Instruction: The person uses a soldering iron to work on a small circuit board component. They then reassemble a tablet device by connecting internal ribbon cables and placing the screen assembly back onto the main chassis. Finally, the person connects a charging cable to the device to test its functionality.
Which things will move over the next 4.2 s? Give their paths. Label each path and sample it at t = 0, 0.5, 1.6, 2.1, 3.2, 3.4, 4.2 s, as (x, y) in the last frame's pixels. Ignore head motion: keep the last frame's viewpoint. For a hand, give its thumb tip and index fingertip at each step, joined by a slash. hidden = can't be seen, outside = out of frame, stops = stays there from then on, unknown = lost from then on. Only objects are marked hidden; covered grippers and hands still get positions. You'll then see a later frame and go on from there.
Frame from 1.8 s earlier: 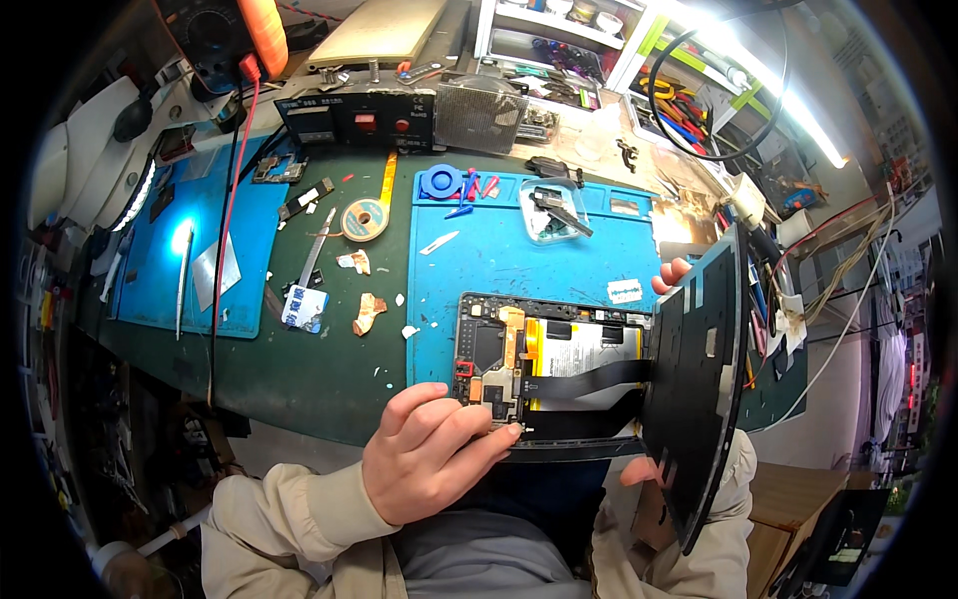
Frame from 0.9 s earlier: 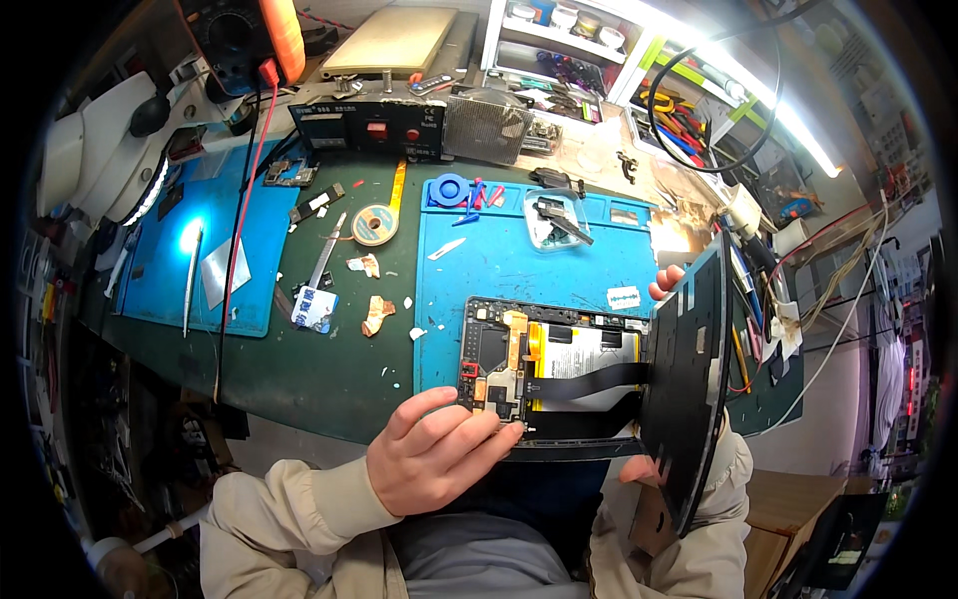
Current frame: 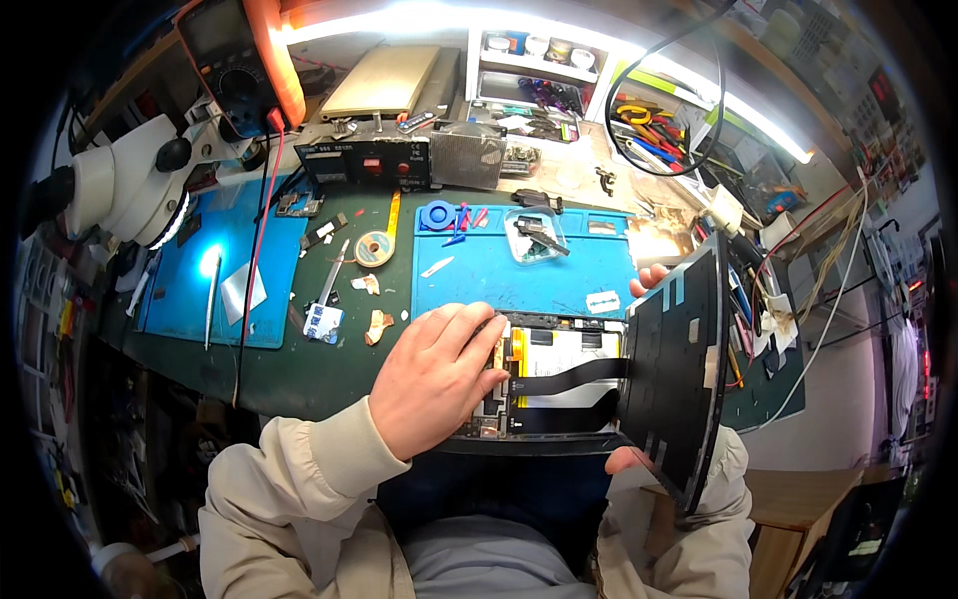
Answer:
black tablet screen assembly: (677, 374) (670, 377) (680, 384) (672, 381) (675, 379) (673, 378) (700, 383)
left hand: (492, 380)/(501, 322) (495, 374)/(502, 325) (498, 377)/(513, 330) (498, 371)/(513, 330) (488, 404)/(503, 336) (489, 405)/(497, 335) (484, 359)/(495, 314)
right hand: (603, 472)/(671, 286) (600, 472)/(665, 290) (600, 481)/(679, 313) (597, 480)/(672, 305) (612, 471)/(663, 286) (608, 468)/(667, 288) (629, 503)/(725, 304)

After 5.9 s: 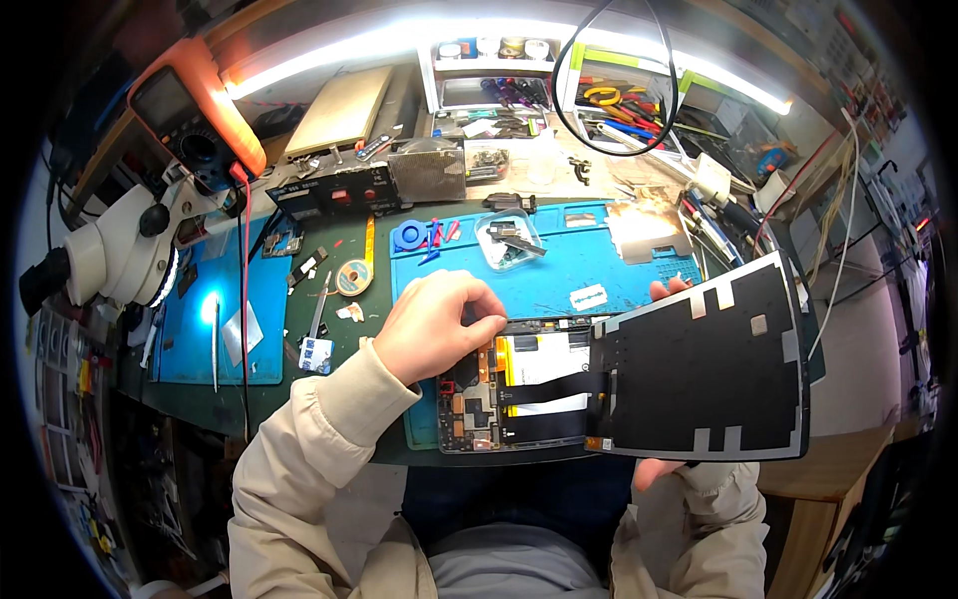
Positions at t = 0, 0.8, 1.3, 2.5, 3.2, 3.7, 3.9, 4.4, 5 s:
black tablet screen assembly: (700, 370) (663, 372) (652, 379) (641, 379) stops
left hand: (498, 324)/(493, 316) (496, 324)/(496, 315) (482, 328)/(490, 313) (473, 396)/(493, 342) (466, 385)/(494, 344) (461, 384)/(494, 345) (462, 383)/(494, 345) (466, 378)/(489, 341) (490, 331)/(495, 314)
right hand: (636, 502)/(734, 296) (738, 396)/(746, 356) (725, 388)/(735, 358) (568, 362)/(527, 338) (567, 364)/(527, 338) (566, 363)/(530, 337) (565, 364)/(529, 337) (619, 304)/(562, 275) (602, 533)/(571, 517)

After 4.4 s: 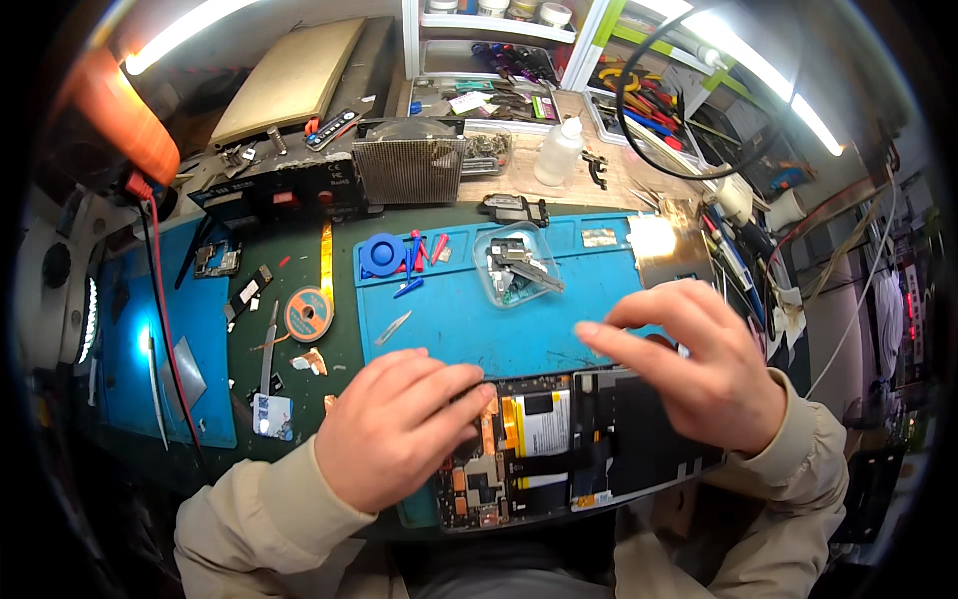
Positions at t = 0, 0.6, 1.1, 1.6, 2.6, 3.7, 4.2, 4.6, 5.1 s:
left hand: (458, 432)/(487, 393) (484, 373)/(488, 350) (473, 532)/(480, 452) (463, 514)/(464, 455) (468, 512)/(477, 466) (476, 525)/(469, 460) (470, 521)/(467, 456) (464, 518)/(445, 446) (458, 515)/(453, 458)
right hand: (648, 358)/(592, 329) (598, 560)/(570, 553) (566, 497)/(558, 481) (580, 454)/(579, 442) (589, 446)/(591, 433) (608, 446)/(611, 435) (600, 444)/(607, 435) (594, 446)/(600, 435) (590, 441)/(598, 425)

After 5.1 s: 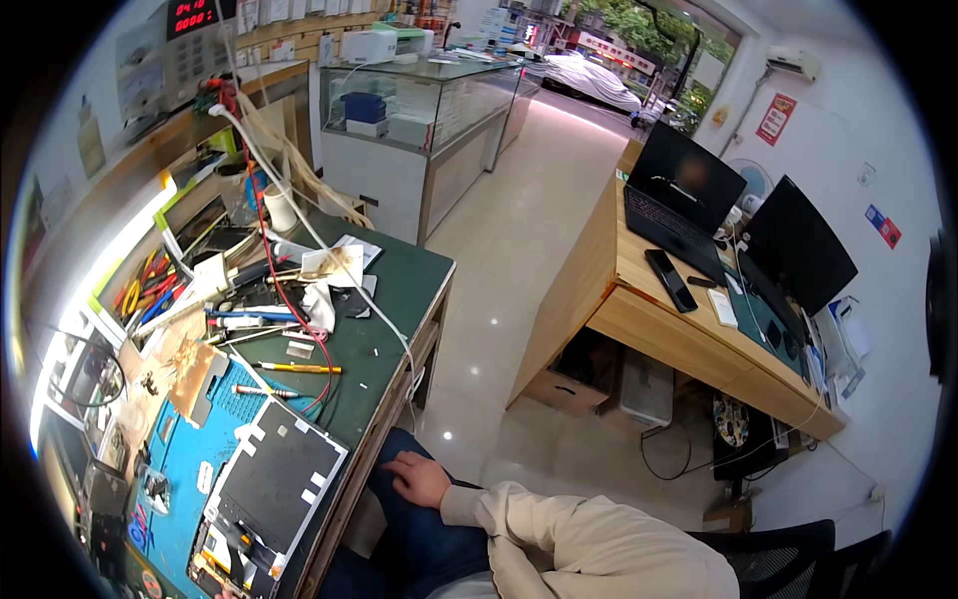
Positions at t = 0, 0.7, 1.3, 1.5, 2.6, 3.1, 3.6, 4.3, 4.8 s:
left hand: outside/(233, 597) outside outside outside outside/(216, 581) outside/(229, 577) stops
right hand: (396, 480)/(386, 466) (396, 480)/(386, 466) (410, 465)/(403, 454) (409, 464)/(403, 453) (325, 586)/(274, 579) (276, 589)/(227, 559) (280, 593)/(231, 559) (282, 592)/(233, 561) (271, 589)/(234, 565)

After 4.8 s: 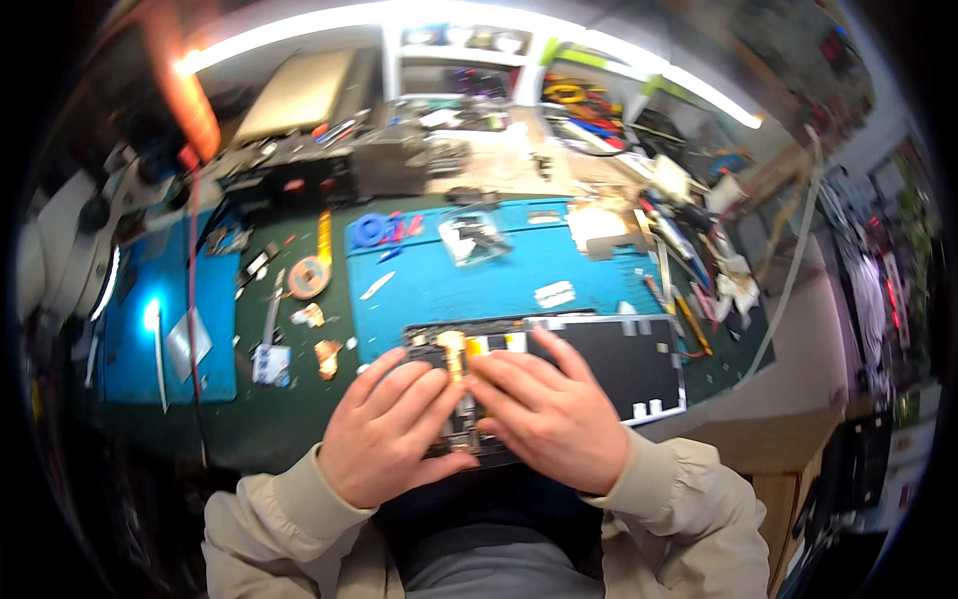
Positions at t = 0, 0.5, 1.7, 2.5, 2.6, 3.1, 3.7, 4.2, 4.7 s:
white multi-head charging cable: (796, 270) (796, 270) (691, 362) (690, 359) (691, 358) (680, 375) (693, 405) (743, 417) (733, 359)
left hand: (469, 460)/(458, 386) (450, 453)/(447, 386) (583, 504)/(593, 490) (578, 497)/(587, 489) (584, 497)/(589, 490) (647, 513)/(659, 511) (607, 536)/(610, 508) (666, 478)/(680, 465) (591, 418)/(610, 332)
right hand: (483, 430)/(479, 378) (726, 405)/(745, 392) (764, 65)/(806, 58) (794, 100)/(805, 86) (810, 119)/(817, 100) (639, 487)/(614, 500) (738, 476)/(743, 448) (655, 490)/(645, 461) (696, 380)/(683, 380)

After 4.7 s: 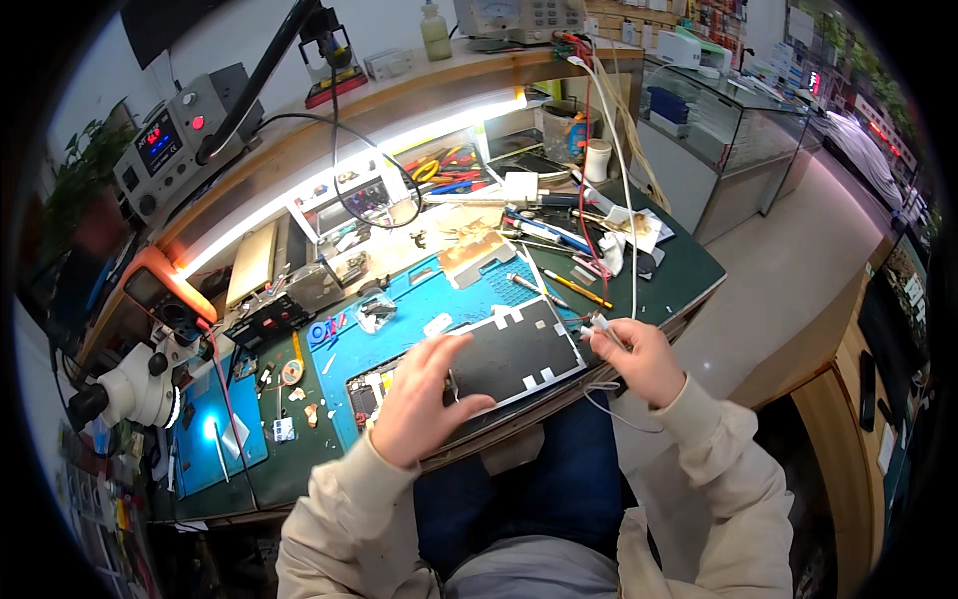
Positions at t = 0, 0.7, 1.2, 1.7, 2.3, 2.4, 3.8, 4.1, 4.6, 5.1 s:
black tablet screen assembly: (509, 356) (460, 334) (382, 324) (371, 322) (404, 345) (403, 343) (466, 331) (474, 331) (493, 341) (428, 339)
white multi-head charging cable: (633, 299) (618, 262) (622, 304) (621, 306) (624, 300) (624, 298) (619, 287) stops
left hand: (490, 405)/(467, 335) (422, 273)/(446, 287) (366, 284)/(400, 304) (362, 291)/(394, 308) (370, 288)/(400, 309) (371, 288)/(400, 309) (405, 288)/(440, 275) (360, 279)/(398, 257) (355, 276)/(376, 252) (375, 290)/(412, 279)
right hand: (593, 337)/(593, 344) (534, 295)/(529, 301) (531, 324)/(533, 317) (515, 357)/(513, 350) (504, 353)/(505, 345) (504, 352)/(506, 342) (510, 299)/(491, 289) (526, 292)/(516, 296) (558, 290)/(542, 311) (456, 328)/(443, 306)

